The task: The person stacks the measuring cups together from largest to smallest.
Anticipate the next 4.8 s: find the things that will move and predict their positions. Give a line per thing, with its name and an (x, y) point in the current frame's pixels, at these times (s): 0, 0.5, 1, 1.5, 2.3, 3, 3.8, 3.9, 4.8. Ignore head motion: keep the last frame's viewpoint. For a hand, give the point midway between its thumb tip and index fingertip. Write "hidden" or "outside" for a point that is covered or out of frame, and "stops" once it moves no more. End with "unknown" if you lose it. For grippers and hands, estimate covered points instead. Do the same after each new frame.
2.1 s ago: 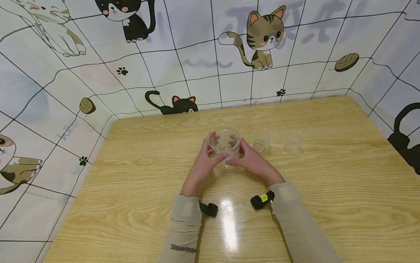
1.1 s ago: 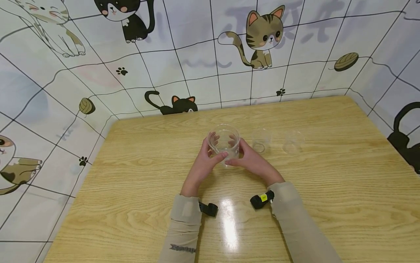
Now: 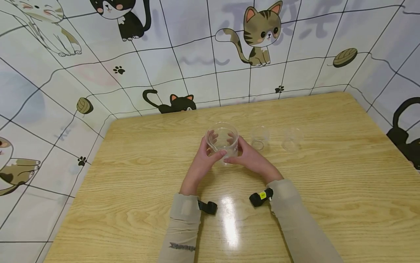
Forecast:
right hand: (229, 146) (229, 146) (230, 146) (230, 146) (232, 136) (246, 126) (252, 125) (253, 124) (258, 130)

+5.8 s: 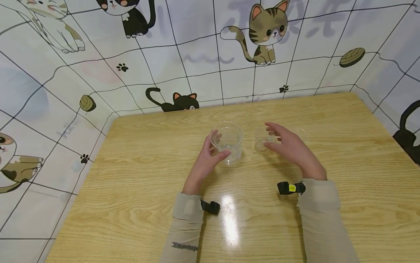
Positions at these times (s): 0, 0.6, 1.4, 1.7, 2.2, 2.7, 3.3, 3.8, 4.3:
small clear measuring cup: (264, 139) (262, 140) (260, 140) (260, 140) (259, 142) stops
right hand: (267, 133) (264, 134) (263, 136) (264, 136) (264, 139) (262, 139) stops

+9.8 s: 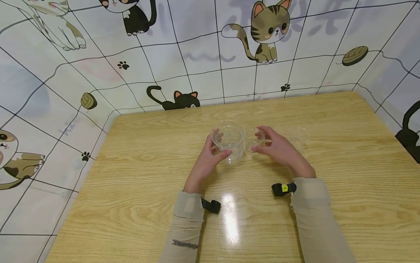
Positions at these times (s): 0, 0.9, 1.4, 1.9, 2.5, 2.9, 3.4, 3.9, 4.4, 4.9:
small clear measuring cup: (255, 140) (261, 132) (263, 124) (262, 119) (254, 118) (247, 121) (242, 123) (237, 125) (234, 129) (232, 132)
right hand: (257, 137) (264, 125) (266, 120) (265, 116) (256, 117) (249, 120) (244, 122) (240, 125) (238, 127) (235, 130)

